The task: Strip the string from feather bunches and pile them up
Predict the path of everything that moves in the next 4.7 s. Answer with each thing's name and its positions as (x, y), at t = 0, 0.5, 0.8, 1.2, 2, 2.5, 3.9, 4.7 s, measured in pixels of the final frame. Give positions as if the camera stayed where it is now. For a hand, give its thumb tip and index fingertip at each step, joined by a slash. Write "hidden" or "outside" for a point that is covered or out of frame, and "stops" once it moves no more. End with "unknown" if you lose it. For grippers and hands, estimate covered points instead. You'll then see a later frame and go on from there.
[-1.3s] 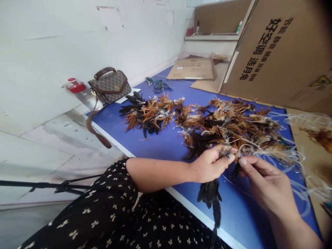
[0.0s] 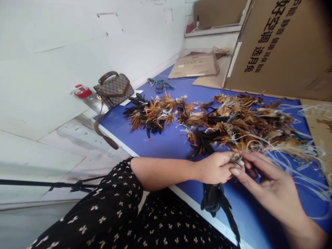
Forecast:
black feather bunch: (215, 192) (215, 193) (214, 193) (214, 192) (211, 175) (210, 184) (207, 175) (201, 180)
white binding string: (238, 159) (244, 161) (243, 160) (241, 158) (227, 163) (246, 161) (235, 159) (253, 166)
left hand: (246, 173)/(240, 172) (257, 168)/(239, 170) (253, 168)/(243, 174) (252, 162)/(236, 168) (227, 139)/(228, 145) (237, 152)/(237, 160) (240, 149)/(230, 157) (247, 172)/(244, 172)
right hand: (235, 170)/(235, 153) (241, 162)/(243, 160) unknown

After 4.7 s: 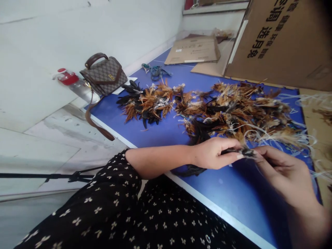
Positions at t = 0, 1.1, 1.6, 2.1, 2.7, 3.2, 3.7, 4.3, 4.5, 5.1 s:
black feather bunch: (200, 168) (205, 165) (198, 169) (206, 171) hidden hidden (200, 169) (199, 164) (198, 162) (201, 167)
white binding string: (251, 154) (232, 148) (246, 151) (234, 145) (234, 162) (232, 153) (232, 151) (239, 157) (243, 151) (234, 148)
left hand: (246, 161)/(242, 160) (234, 140)/(230, 144) (245, 153)/(237, 157) (234, 142)/(232, 149) (226, 166)/(223, 170) (224, 155)/(227, 157) (227, 149)/(228, 153) (223, 157)/(227, 164) (238, 150)/(237, 158) (232, 143)/(233, 151)
right hand: (250, 155)/(250, 158) (235, 157)/(236, 162) (244, 151)/(243, 160) (232, 153)/(230, 163) (238, 162)/(241, 169) (233, 162)/(237, 169) (231, 161)/(237, 170) (240, 159)/(241, 163) (241, 157)/(241, 164) (234, 158)/(236, 165)

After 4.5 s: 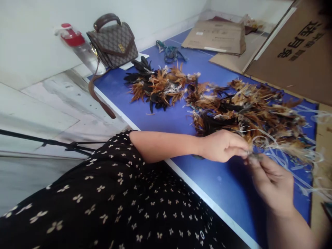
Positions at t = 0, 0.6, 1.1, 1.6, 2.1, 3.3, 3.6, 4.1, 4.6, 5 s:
black feather bunch: (201, 157) (203, 162) (200, 163) (197, 158) (192, 161) (221, 171) (223, 177) (228, 180) (215, 177) (205, 182)
white binding string: (251, 156) (242, 151) (236, 151) (237, 149) (240, 149) (253, 153) (248, 154) (249, 155) (241, 157) (243, 165)
left hand: (248, 154)/(245, 161) (241, 146)/(240, 154) (232, 147)/(232, 151) (232, 148)/(233, 152) (233, 150)/(233, 153) (239, 149)/(251, 159) (239, 156)/(242, 162) (254, 157)/(246, 155) (239, 162)/(236, 154) (243, 178)/(234, 171)
right hand: (248, 161)/(245, 167) (240, 161)/(239, 168) (232, 162)/(236, 171) (232, 160)/(236, 169) (233, 160)/(238, 169) (253, 154)/(245, 155) unknown

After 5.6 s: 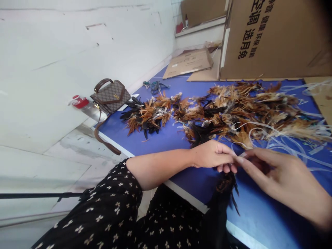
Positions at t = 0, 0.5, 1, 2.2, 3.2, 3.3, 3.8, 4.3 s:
black feather bunch: (222, 197) (223, 196) (213, 185) (205, 172) (206, 173) (207, 174) (210, 172) (215, 177)
white binding string: (237, 157) (235, 159) (236, 161) (238, 150) (237, 150) (236, 150) (239, 152) (239, 143)
left hand: (239, 161)/(238, 168) (243, 164)/(235, 159) (243, 169)/(231, 160) (242, 157)/(236, 155) (239, 155)/(233, 152) (238, 155)/(233, 151) (238, 154)/(233, 152) (244, 152)/(231, 150)
right hand: (242, 164)/(246, 168) (241, 166)/(241, 169) (239, 159)/(234, 155) (242, 156)/(238, 155) (240, 155)/(236, 147) (241, 154)/(236, 143) (243, 157)/(242, 158) (244, 157)/(249, 164)

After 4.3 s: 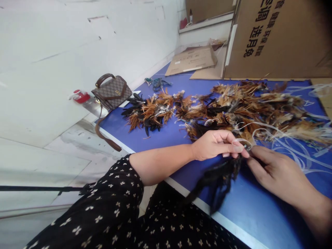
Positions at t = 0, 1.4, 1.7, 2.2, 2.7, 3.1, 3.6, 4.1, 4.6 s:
black feather bunch: (218, 176) (222, 192) (216, 187) (210, 185) (209, 177) (221, 182) (209, 172) (220, 173) (212, 172)
white binding string: (243, 143) (240, 155) (239, 156) (240, 161) (240, 154) (240, 158) (244, 157) (246, 157) (246, 153)
left hand: (249, 152)/(235, 150) (242, 164)/(231, 154) (241, 166)/(233, 157) (244, 169)/(237, 164) (248, 163)/(233, 156) (241, 155)/(230, 151) (241, 159)/(236, 159) (244, 154)/(241, 160) (242, 159)/(238, 162)
right hand: (247, 158)/(252, 165) (247, 161)/(244, 152) (245, 161)/(243, 163) (243, 164)/(234, 144) (250, 159)/(245, 158) (251, 166)/(250, 171) (243, 155)/(243, 154) (246, 157)/(245, 152) (252, 152)/(253, 153)

